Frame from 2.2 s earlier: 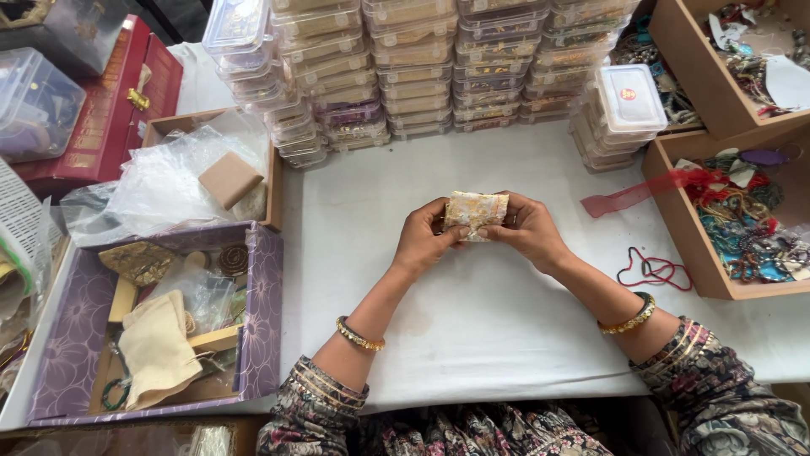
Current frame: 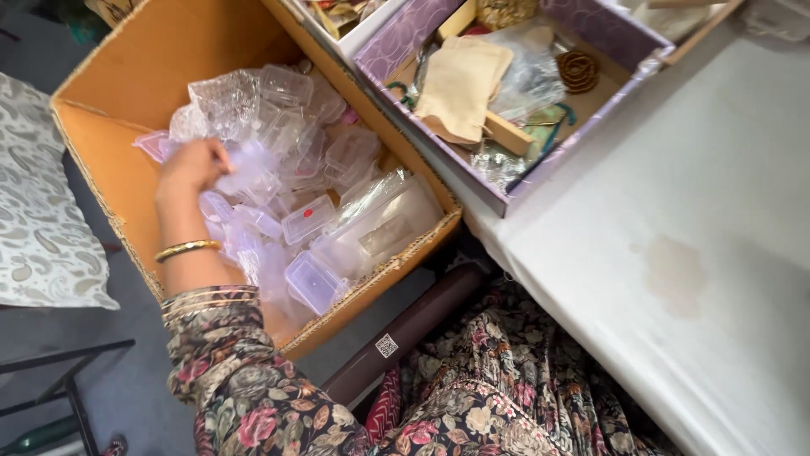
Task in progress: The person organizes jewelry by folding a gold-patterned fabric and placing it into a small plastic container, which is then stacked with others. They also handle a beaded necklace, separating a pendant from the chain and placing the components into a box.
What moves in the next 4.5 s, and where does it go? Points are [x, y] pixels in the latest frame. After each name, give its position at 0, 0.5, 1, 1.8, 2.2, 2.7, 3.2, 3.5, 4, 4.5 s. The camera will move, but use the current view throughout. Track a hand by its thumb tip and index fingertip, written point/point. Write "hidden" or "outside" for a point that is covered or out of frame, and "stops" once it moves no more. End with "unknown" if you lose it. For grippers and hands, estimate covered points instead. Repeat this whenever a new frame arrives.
small clear plastic container with hinged lid: [251, 171] [740, 184] outside outside outside outside outside outside outside outside
left hand: [232, 170]/[224, 165] [706, 149]/[740, 115] outside [775, 340]/outside outside outside outside outside outside outside

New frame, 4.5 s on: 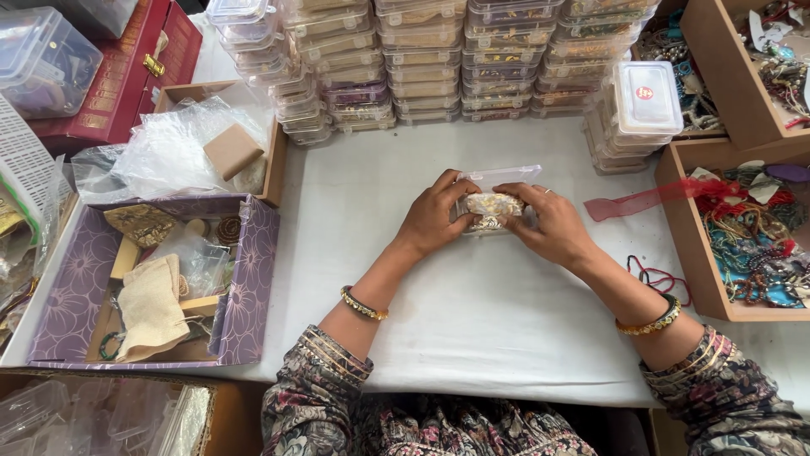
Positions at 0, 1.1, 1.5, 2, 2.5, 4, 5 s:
small clear plastic container with hinged lid: [495, 206] [496, 201] [497, 201] [497, 200] [499, 204] [496, 202] [201, 7]
left hand: [477, 220]/[476, 194] [485, 215]/[470, 202] [489, 225]/[474, 212] [484, 225]/[481, 215] [459, 210]/[464, 208] [483, 219]/[476, 164] [471, 204]/[471, 189]
right hand: [501, 219]/[498, 187] [509, 228]/[510, 208] [500, 229]/[504, 209] [501, 226]/[507, 209] [509, 225]/[518, 218] [509, 233]/[501, 194] [243, 50]/outside

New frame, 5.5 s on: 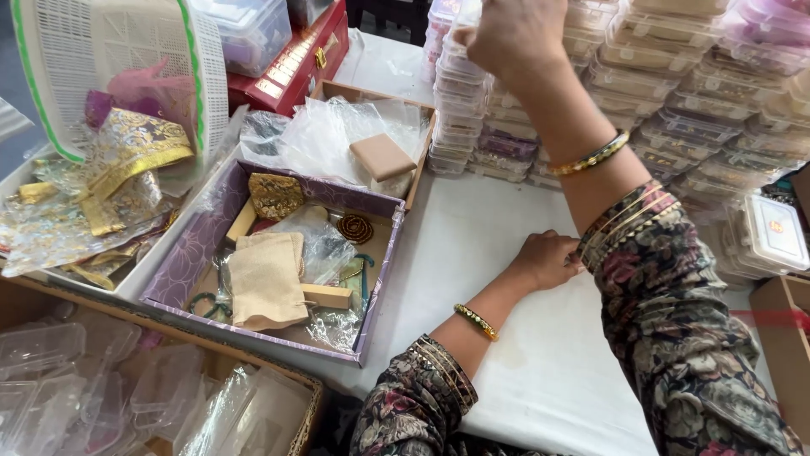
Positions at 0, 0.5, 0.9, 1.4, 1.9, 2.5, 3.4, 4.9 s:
small clear plastic container with hinged lid: [470, 22] [489, 24] [508, 26] hidden hidden hidden hidden hidden
dark metallic beaded chain: hidden hidden hidden hidden hidden hidden outside [799, 363]
pale silvery beaded necklace with cream tag: hidden hidden hidden hidden hidden hidden outside [766, 337]
left hand: [581, 269]/[573, 262] [589, 274]/[584, 266] [587, 285]/[595, 273] [574, 301]/[588, 288] [576, 302]/[588, 288] [581, 305]/[593, 291] [580, 306]/[593, 292] [631, 313]/[644, 294]

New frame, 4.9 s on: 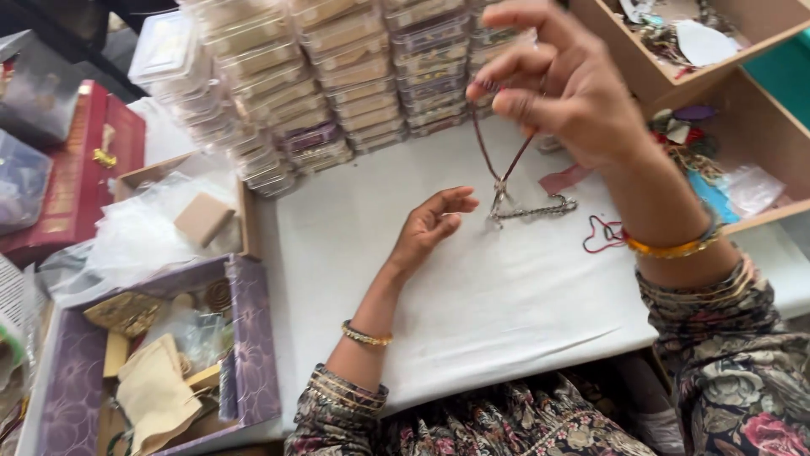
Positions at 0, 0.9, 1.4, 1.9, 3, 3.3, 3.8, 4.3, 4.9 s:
dark bead cord necklace with red tassel: [500, 146] [482, 188] [498, 178] [489, 178] [504, 174] stops
dark metallic beaded chain: [534, 210] [473, 218] [368, 221] [348, 233] [427, 235] [434, 210] [420, 218] [453, 230] [408, 201]
pale silvery beaded necklace with cream tag: [504, 203] [485, 221] [350, 205] [329, 218] [473, 221] [519, 209] [515, 212] [490, 236] [457, 240]
left hand: [460, 218]/[469, 191] [407, 208]/[409, 176] [288, 204]/[277, 186] [304, 195]/[302, 179] [395, 214]/[405, 228] [412, 215]/[426, 205] [415, 212]/[417, 189] [447, 230]/[457, 239] [406, 207]/[416, 186]
right hand: [497, 101]/[493, 22] [492, 175]/[487, 166] [512, 163]/[510, 158] [513, 168]/[506, 161] [458, 235]/[449, 209] [448, 239]/[438, 232] [440, 255]/[442, 246] [459, 213]/[454, 211] [445, 255]/[428, 224]

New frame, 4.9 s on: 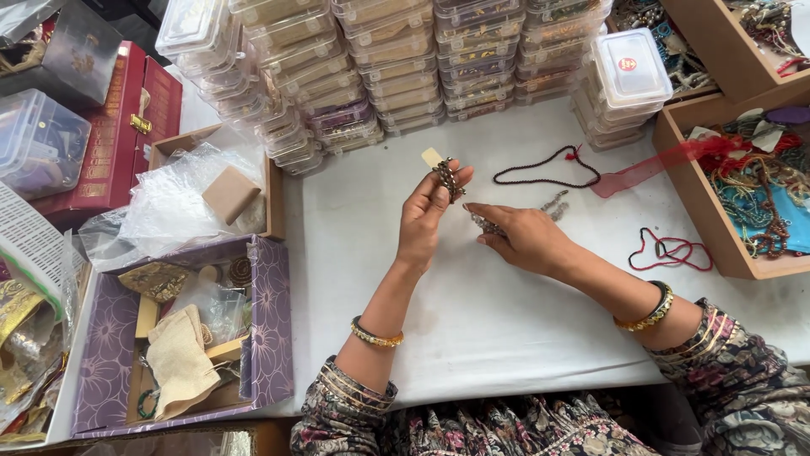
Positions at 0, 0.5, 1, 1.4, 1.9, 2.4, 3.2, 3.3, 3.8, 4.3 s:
dark metallic beaded chain: [447, 180] [490, 213] [441, 182] [481, 220] [478, 215] [474, 211] [482, 208] [490, 202] [493, 206] [445, 190]
pale silvery beaded necklace with cream tag: [496, 224] [523, 207] [464, 207] [483, 214] [484, 212] [478, 212] [499, 207] [502, 205] [502, 204] [472, 217]
left hand: [444, 186]/[457, 164] [488, 212]/[494, 225] [430, 181]/[453, 165] [473, 209]/[486, 211] [486, 223]/[494, 217] [473, 220]/[474, 211] [466, 205]/[462, 180] [472, 207]/[471, 185] [486, 217]/[480, 201] [442, 188]/[448, 190]
right hand: [481, 239]/[466, 205] [497, 209]/[497, 190] [482, 232]/[472, 216] [490, 216]/[488, 209] [493, 204]/[471, 194] [494, 197]/[465, 213] [494, 216]/[479, 187] [498, 214]/[483, 184] [505, 198]/[481, 181] [500, 213]/[499, 198]

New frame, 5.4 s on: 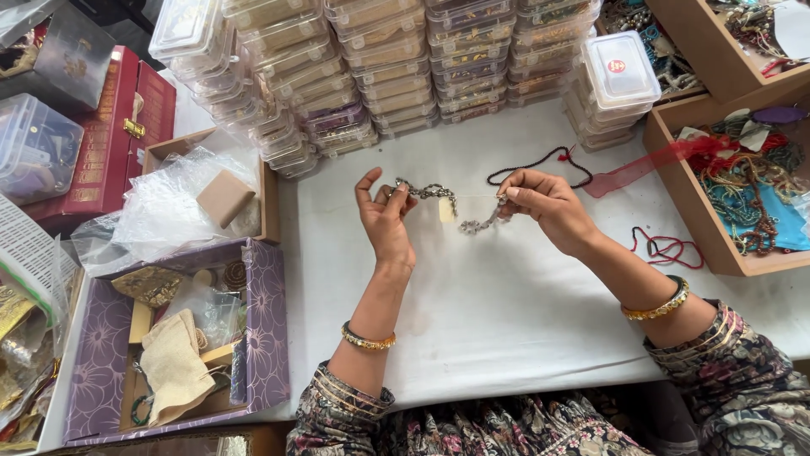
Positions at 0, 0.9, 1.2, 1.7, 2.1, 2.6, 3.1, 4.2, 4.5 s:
dark metallic beaded chain: [424, 191] [432, 201] [430, 202] [433, 203] [432, 203] [436, 204] [438, 205] [437, 218] [438, 215]
pale silvery beaded necklace with cream tag: [482, 219] [503, 212] [506, 214] [506, 229] [504, 231] [511, 231] [503, 231] [518, 222] [517, 216]
left hand: [407, 187]/[389, 172] [481, 226]/[491, 216] [489, 231]/[489, 217] [470, 216]/[472, 219] [470, 217]/[470, 221] [474, 219]/[472, 228] [473, 215]/[468, 227] [432, 196]/[427, 192] [429, 206]/[432, 172]
right hand: [510, 188]/[503, 198] [521, 180]/[513, 191] [525, 183]/[515, 192] [503, 212]/[504, 205] [498, 216]/[499, 209] [511, 201]/[509, 207] [498, 220]/[493, 213] [520, 192]/[510, 179] [509, 199]/[500, 192]

